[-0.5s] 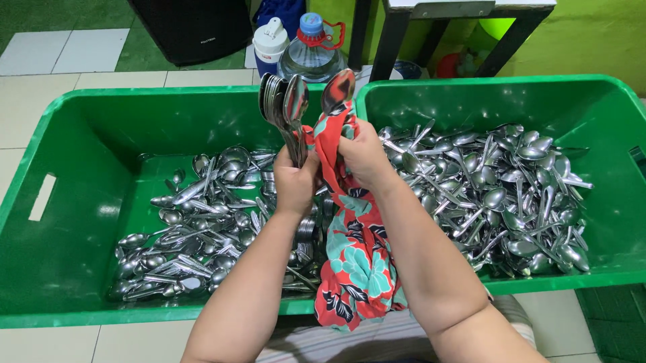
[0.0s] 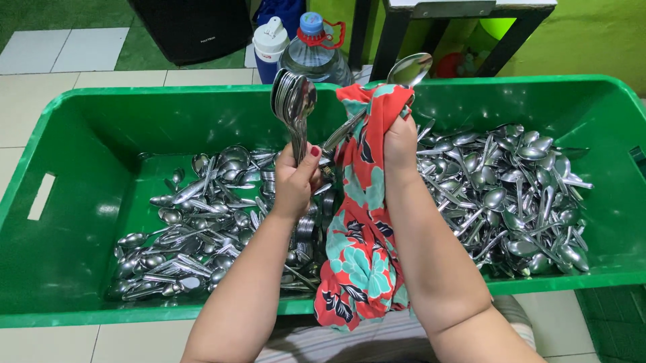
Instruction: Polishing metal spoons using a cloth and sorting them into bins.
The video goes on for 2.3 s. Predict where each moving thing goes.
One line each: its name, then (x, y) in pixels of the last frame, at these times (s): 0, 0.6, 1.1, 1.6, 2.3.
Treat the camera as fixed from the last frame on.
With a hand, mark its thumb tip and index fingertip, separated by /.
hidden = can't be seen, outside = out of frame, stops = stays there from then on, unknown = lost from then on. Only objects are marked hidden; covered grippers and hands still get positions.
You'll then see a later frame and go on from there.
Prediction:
bunch of metal spoons: (295, 111) (289, 112) (284, 108) (284, 102) (292, 108)
metal spoon: (376, 101) (374, 98) (376, 77) (420, 72) (320, 113)
left hand: (315, 144)/(314, 158) (321, 145)/(310, 160) (310, 141)/(312, 141) (295, 132)/(307, 139) (331, 145)/(323, 150)
right hand: (377, 107)/(380, 114) (356, 113)/(362, 115) (324, 137)/(325, 124) (374, 113)/(379, 104) (333, 125)/(348, 102)

